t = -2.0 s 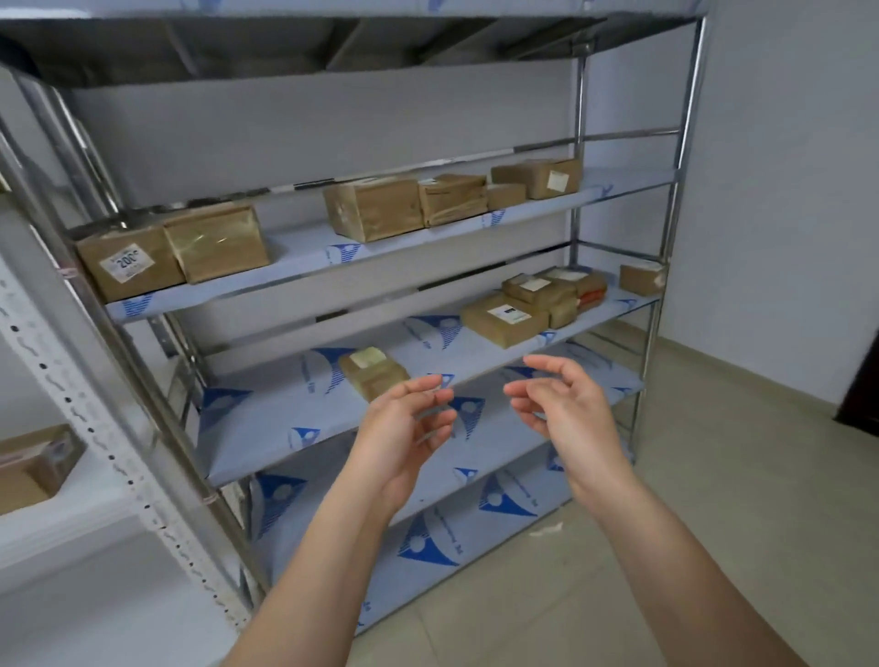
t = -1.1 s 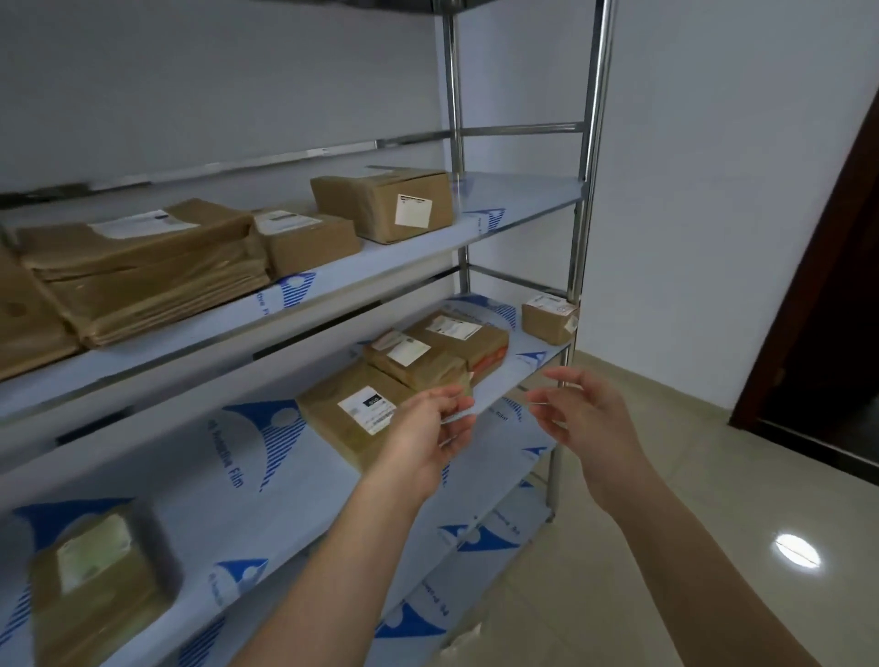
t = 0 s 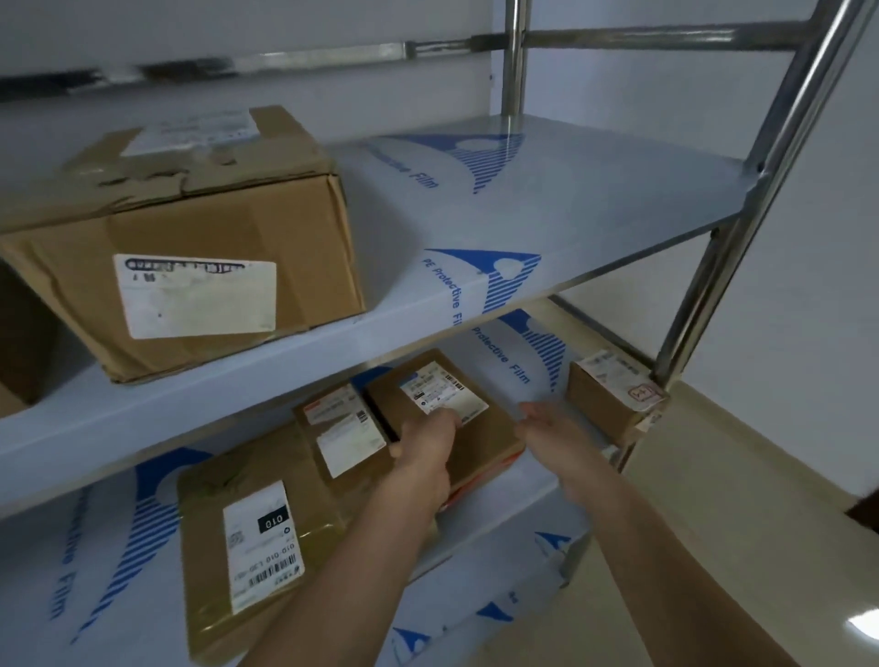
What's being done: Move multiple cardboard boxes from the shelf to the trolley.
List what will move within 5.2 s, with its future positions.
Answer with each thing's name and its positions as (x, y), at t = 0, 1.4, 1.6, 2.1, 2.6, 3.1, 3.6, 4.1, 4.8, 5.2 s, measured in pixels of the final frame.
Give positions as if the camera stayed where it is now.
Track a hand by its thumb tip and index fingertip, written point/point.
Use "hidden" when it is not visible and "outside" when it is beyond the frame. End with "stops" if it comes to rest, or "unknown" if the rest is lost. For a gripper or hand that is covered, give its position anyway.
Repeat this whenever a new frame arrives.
flat cardboard box with blue-and-white label and red edge: (445, 419) (455, 504) outside hidden hidden hidden hidden hidden hidden hidden
left hand: (464, 423)/(442, 414) (432, 555)/(363, 553) outside unknown
right hand: (516, 425)/(518, 403) (489, 456)/(490, 466) outside/(329, 661) unknown

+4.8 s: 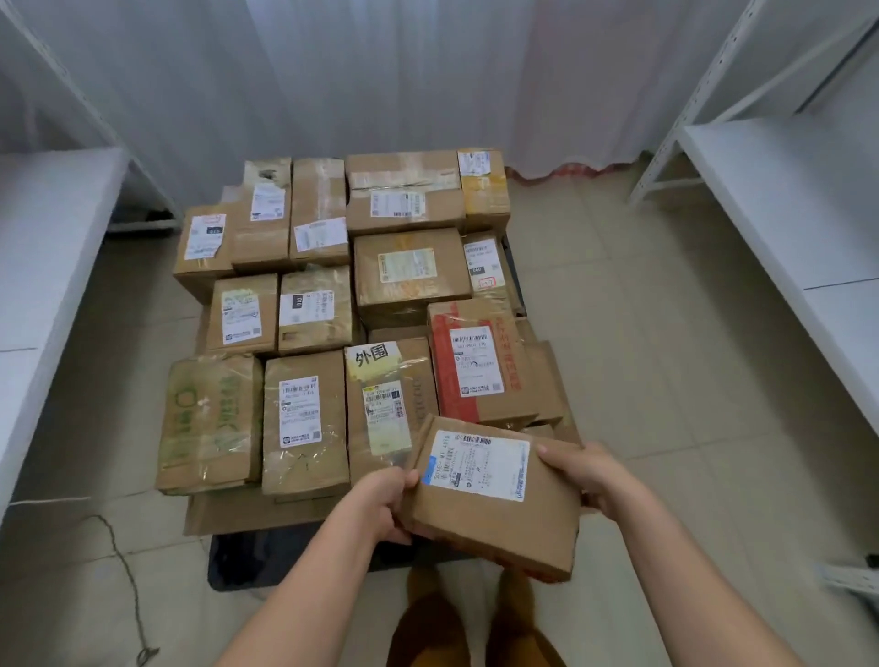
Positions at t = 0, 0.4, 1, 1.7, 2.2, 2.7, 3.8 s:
flat cardboard box with blue-and-white label and red edge: (494, 495) (528, 480) (532, 472) (533, 469) (529, 465) (528, 462) (551, 476)
left hand: (424, 479)/(425, 492) (475, 498)/(467, 503) (482, 470)/(477, 475) (489, 457)/(485, 463) (484, 444)/(479, 454) (483, 446)/(474, 454) (486, 425)/(484, 428)
right hand: (528, 444)/(555, 450) (568, 447)/(577, 439) (589, 451)/(575, 434) (568, 452)/(595, 428) (559, 446)/(578, 419) (566, 448)/(579, 417) (563, 415)/(570, 378)

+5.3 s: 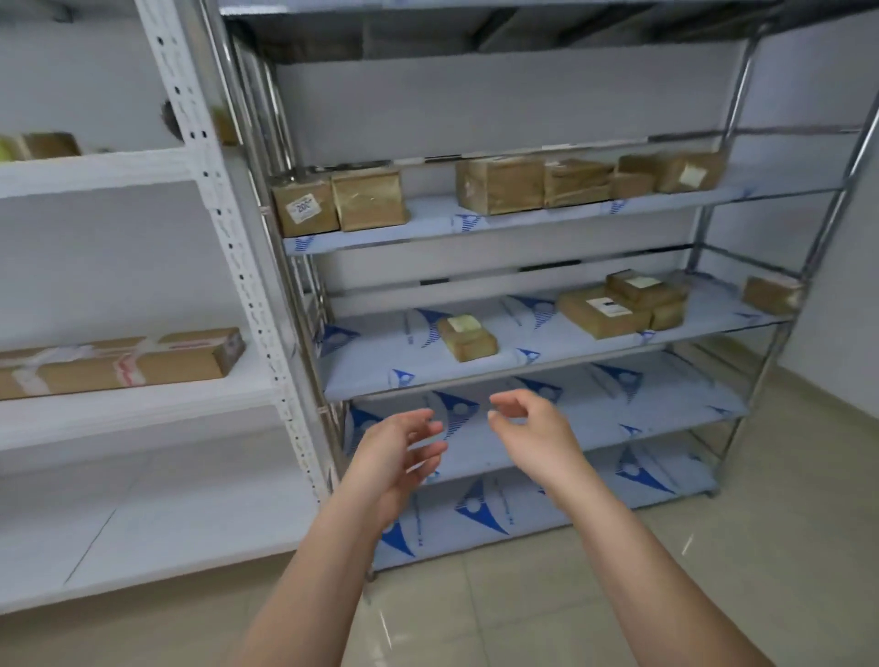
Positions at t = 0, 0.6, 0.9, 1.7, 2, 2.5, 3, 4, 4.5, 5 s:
long narrow taped cardboard box with white label: (647, 296) (647, 296) (647, 296) (647, 296) (647, 296) (654, 295) (670, 280) (594, 352) (491, 506) outside
left hand: (425, 419)/(434, 415) (578, 297)/(585, 297) (649, 298)/(654, 299) (649, 280)/(654, 276) (648, 269)/(650, 274) (659, 276)/(663, 275) (683, 264)/(672, 264) (619, 327)/(587, 334) (512, 498)/(473, 515) outside
right hand: (492, 407)/(487, 394) (639, 309)/(626, 304) (704, 312)/(692, 304) (694, 278)/(687, 278) (682, 266)/(682, 264) (661, 278)/(656, 276) (684, 258)/(676, 260) (630, 310)/(602, 311) (517, 429)/(494, 447) outside

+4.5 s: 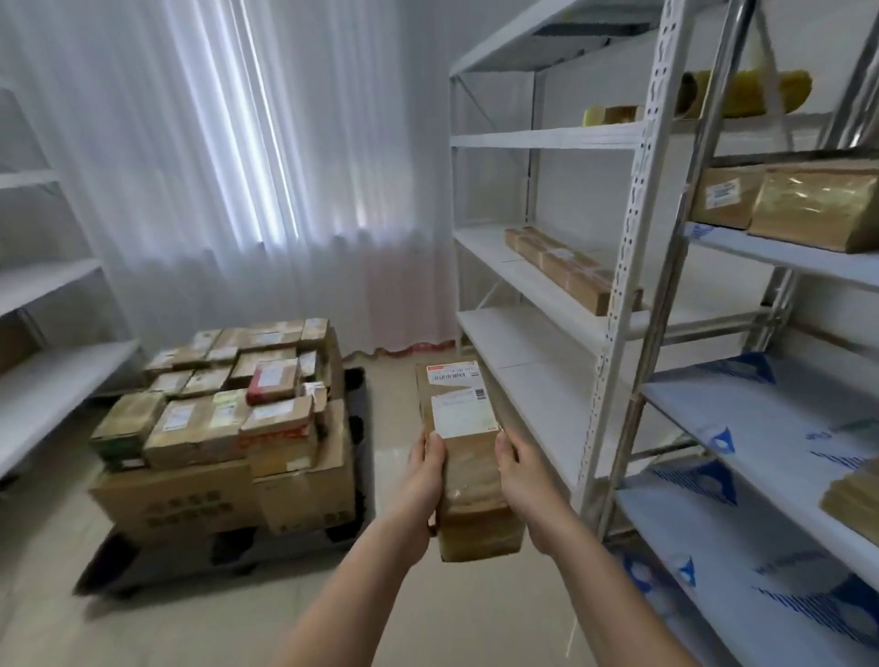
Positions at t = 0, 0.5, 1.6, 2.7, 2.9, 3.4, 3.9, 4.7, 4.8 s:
long narrow taped cardboard box with white label: (468, 458) (290, 418) (168, 388) (180, 345) (201, 337) (273, 327) (269, 326) (315, 331) (316, 335)
left hand: (437, 431)/(438, 425) (262, 398)/(261, 400) (151, 370)/(154, 377) (168, 344)/(173, 347) (190, 335)/(194, 341) (265, 317)/(264, 328) (271, 318)/(271, 335) (291, 336)/(292, 340) (287, 342)/(288, 343)
right hand: (500, 425)/(481, 415) (307, 385)/(296, 382) (177, 370)/(186, 369) (175, 334)/(196, 333) (199, 329)/(216, 327) (278, 325)/(282, 323) (279, 321)/(287, 324) (317, 329)/(326, 334) (319, 332)/(327, 339)

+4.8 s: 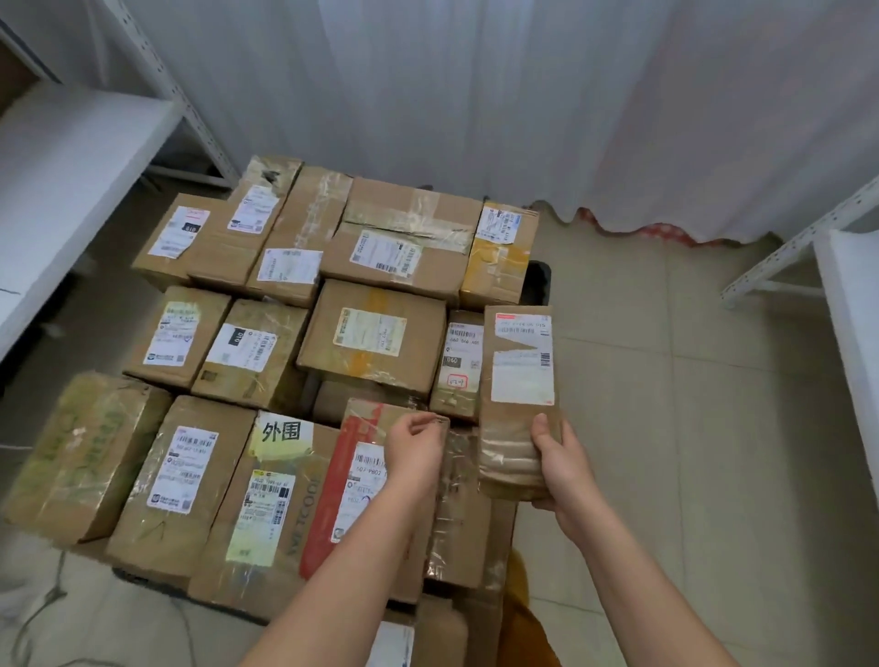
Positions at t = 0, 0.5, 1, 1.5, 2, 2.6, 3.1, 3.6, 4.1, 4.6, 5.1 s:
long narrow taped cardboard box with white label: (521, 400) (483, 364) (478, 353) (458, 352) (461, 352) stops
left hand: (435, 423)/(436, 414) (436, 408)/(419, 423) (433, 425)/(414, 433) (431, 429)/(413, 432) (433, 427)/(415, 432) (436, 428)/(416, 433) (418, 443)/(420, 435) (429, 461)/(438, 441) unknown
right hand: (537, 412)/(546, 407) (496, 379)/(507, 370) (495, 366)/(505, 359) (466, 373)/(487, 363) (467, 382)/(484, 366) (467, 388)/(487, 374) (497, 402)/(507, 377) (562, 485)/(568, 439) unknown

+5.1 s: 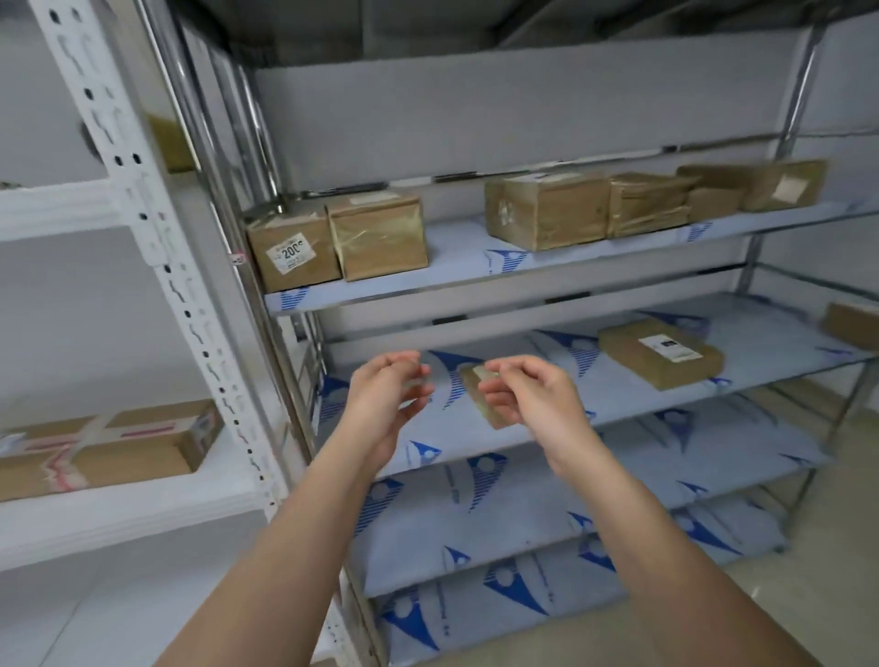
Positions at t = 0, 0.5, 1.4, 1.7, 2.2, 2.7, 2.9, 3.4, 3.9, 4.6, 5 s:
thick taped cardboard box with white and pale-green label: (378, 235) (378, 235) (404, 233) (409, 235) (413, 223) (446, 249) (426, 284) outside hidden hidden hidden
left hand: (414, 367)/(420, 357) (364, 228)/(333, 223) (339, 207)/(357, 213) (361, 197)/(387, 211) (375, 206)/(396, 215) (401, 242)/(425, 249) (377, 272)/(411, 285) outside unknown
right hand: (501, 366)/(484, 370) (470, 230)/(460, 232) (460, 202)/(440, 219) (453, 183)/(434, 213) (462, 179)/(438, 193) (490, 191)/(470, 200) (464, 225)/(454, 217) (74, 554)/(84, 468) unknown

